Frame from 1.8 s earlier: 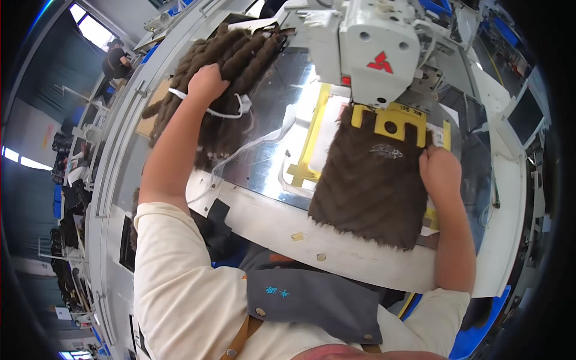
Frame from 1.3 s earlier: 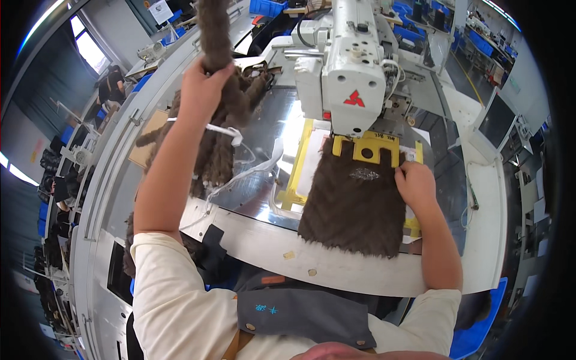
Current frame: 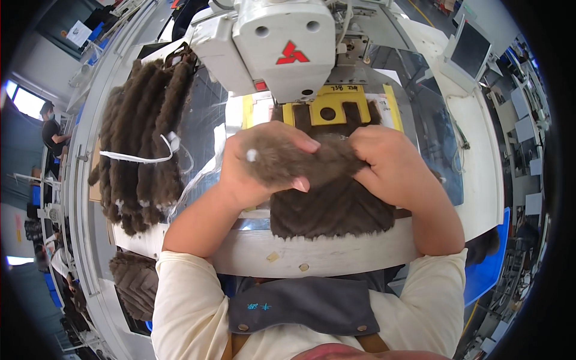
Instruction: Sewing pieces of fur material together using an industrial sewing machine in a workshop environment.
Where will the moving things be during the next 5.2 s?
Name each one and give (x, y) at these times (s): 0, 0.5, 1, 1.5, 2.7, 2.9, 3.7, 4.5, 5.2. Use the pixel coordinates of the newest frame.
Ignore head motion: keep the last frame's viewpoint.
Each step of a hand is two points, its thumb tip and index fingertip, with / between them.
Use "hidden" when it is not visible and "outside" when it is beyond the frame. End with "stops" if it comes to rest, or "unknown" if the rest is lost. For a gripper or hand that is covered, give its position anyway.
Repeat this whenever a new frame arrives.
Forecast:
brown fur strip: (337, 162) (346, 170) (346, 178) (344, 177) (341, 167) (343, 165) (348, 184) (340, 177) (341, 177)
left hand: (313, 191)/(308, 148) (307, 169)/(315, 148) (309, 174)/(317, 159) (310, 179)/(318, 162) (323, 177)/(317, 149) (311, 192)/(301, 144) (318, 198)/(313, 175) (319, 182)/(325, 163) (329, 150)/(324, 154)
right hand: (359, 172)/(362, 160) (347, 162)/(339, 143) (333, 181)/(330, 168) (339, 186)/(334, 178) (331, 180)/(332, 157) (346, 176)/(340, 154) (348, 189)/(354, 177) (338, 181)/(332, 162) (326, 124)/(332, 125)

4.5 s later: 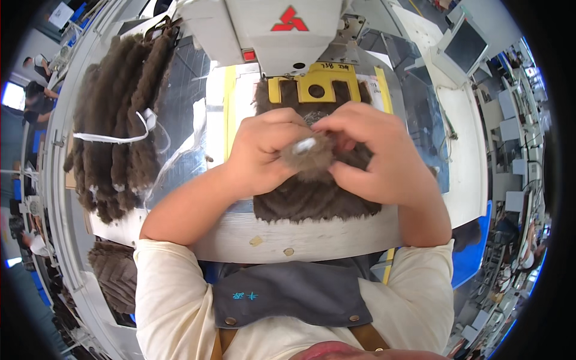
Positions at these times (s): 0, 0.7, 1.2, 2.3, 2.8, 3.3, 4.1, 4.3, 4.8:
left hand: (308, 162)/(317, 142) (318, 129)/(311, 133) (276, 130)/(294, 108) (281, 117)/(284, 108) (280, 114)/(286, 104) (282, 117)/(285, 105) (279, 132)/(293, 103) (281, 140)/(299, 104) (286, 151)/(303, 110)
right hand: (331, 162)/(327, 141) (316, 101)/(322, 104) (301, 95)/(304, 85) (302, 80)/(306, 85) (321, 96)/(313, 90) (316, 111)/(302, 99) (318, 106)/(309, 99) stops

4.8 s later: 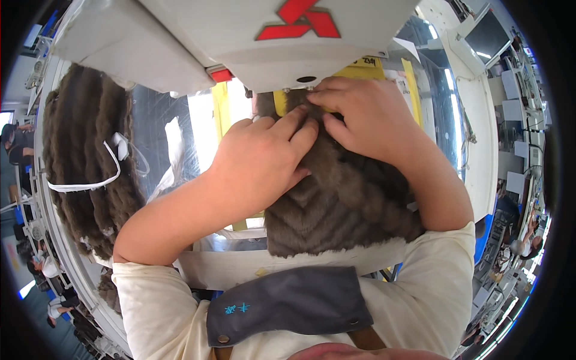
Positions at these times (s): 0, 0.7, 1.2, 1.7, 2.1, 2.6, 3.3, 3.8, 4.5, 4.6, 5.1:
brown fur strip: (353, 184) (353, 184) (351, 173) (350, 175) (338, 180) (335, 183) (337, 192) (337, 193) (305, 207) (292, 227) (184, 226)
left hand: (291, 172)/(310, 121) (297, 172)/(306, 112) (296, 161)/(294, 101) (281, 153)/(283, 86) (250, 138)/(256, 82) (253, 140)/(263, 86) (267, 157)/(280, 100) (271, 159)/(280, 98) (315, 246)/(333, 229) (300, 255)/(315, 236) (183, 252)/(166, 245)
right hand: (331, 111)/(319, 97) (329, 103)/(316, 89) (320, 84)/(314, 71) (337, 110)/(315, 93) (326, 116)/(301, 107) (325, 118)/(305, 111) (343, 133)/(323, 130) (333, 126)/(310, 126) (332, 126)/(302, 124) (322, 130)/(288, 127) (295, 174)/(271, 159)

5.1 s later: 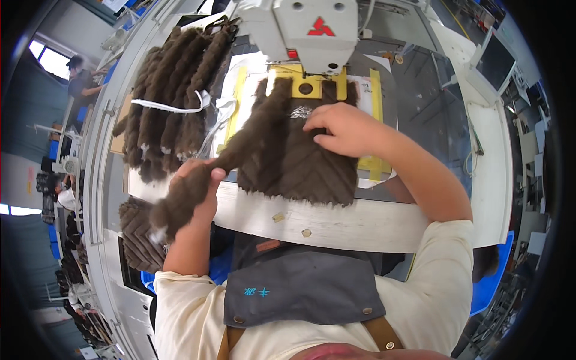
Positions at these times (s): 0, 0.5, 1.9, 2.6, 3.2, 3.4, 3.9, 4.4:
brown fur strip: (234, 151) (250, 169) (289, 175) (290, 148) (284, 144) (283, 147) (284, 154) (288, 152)
white stuffing tuft: hidden (215, 268) (332, 268) (369, 140) (351, 134) (352, 136) (372, 123) (355, 138)
left hand: (225, 169)/(213, 163) (254, 201)/(238, 182) (309, 261)/(320, 219) (342, 157)/(337, 140) (334, 156)/(335, 139) (329, 154)/(332, 137) (328, 154)/(326, 141) (328, 151)/(329, 141)
right hand: (320, 139)/(307, 128) (245, 159)/(248, 181) (304, 230)/(317, 231) (354, 149)/(355, 137) (352, 141)/(347, 123) (357, 143)/(354, 128) (378, 121)/(381, 115) (454, 100)/(460, 72)

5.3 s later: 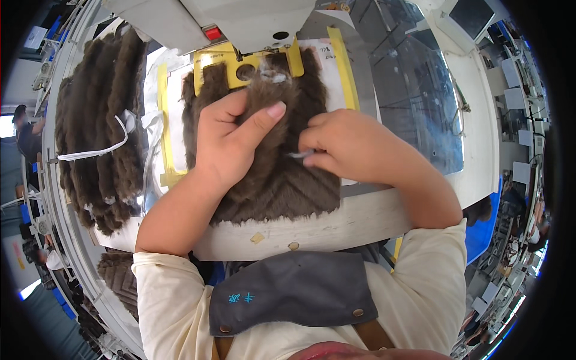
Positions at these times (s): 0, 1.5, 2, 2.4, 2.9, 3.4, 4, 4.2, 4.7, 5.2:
brown fur strip: (252, 175) (257, 161) (269, 165) (270, 161) (270, 159) (272, 161) (275, 158) stops
left hand: (279, 107)/(273, 112) (306, 122)/(280, 133) (267, 113)/(284, 82) (269, 94)/(274, 80) (262, 93)/(271, 83) (269, 93)/(272, 84) (270, 89)/(275, 80) (269, 90)/(272, 82) stops
right hand: (316, 156)/(307, 144) (305, 111)/(305, 100) (286, 65)/(289, 52) (285, 66)/(285, 46) (291, 56)/(298, 50) (313, 61)/(306, 53) (313, 84)/(304, 82) (308, 83)/(304, 82) (307, 84)/(303, 81) (310, 82)/(296, 78)

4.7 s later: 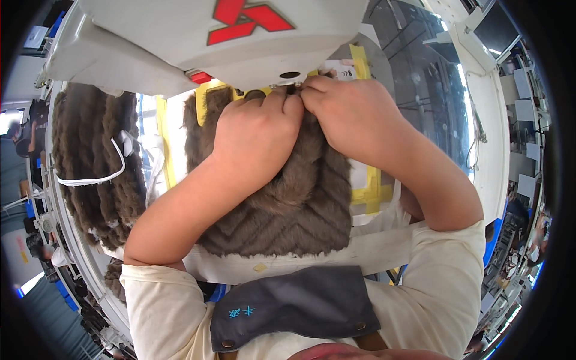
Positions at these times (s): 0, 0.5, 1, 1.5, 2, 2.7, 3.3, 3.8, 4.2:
brown fur strip: (284, 196) (285, 194) (292, 195) (294, 192) (290, 173) (275, 180) (282, 184) (279, 201) (288, 201)
left hand: (282, 119)/(283, 113) (280, 119)/(283, 111) (289, 151)/(302, 120) (294, 148)/(301, 120) (297, 134)/(297, 115) (279, 130)/(281, 111) (268, 132)/(277, 110) (265, 148)/(276, 128) (272, 150)/(282, 132)
right hand: (323, 111)/(318, 108) (327, 111)/(311, 103) (338, 92)/(311, 91) (342, 82)/(315, 80) (349, 67)/(340, 59) (340, 98)/(319, 87) (326, 109)/(301, 101) (324, 119)/(303, 118) (330, 122)/(312, 118)

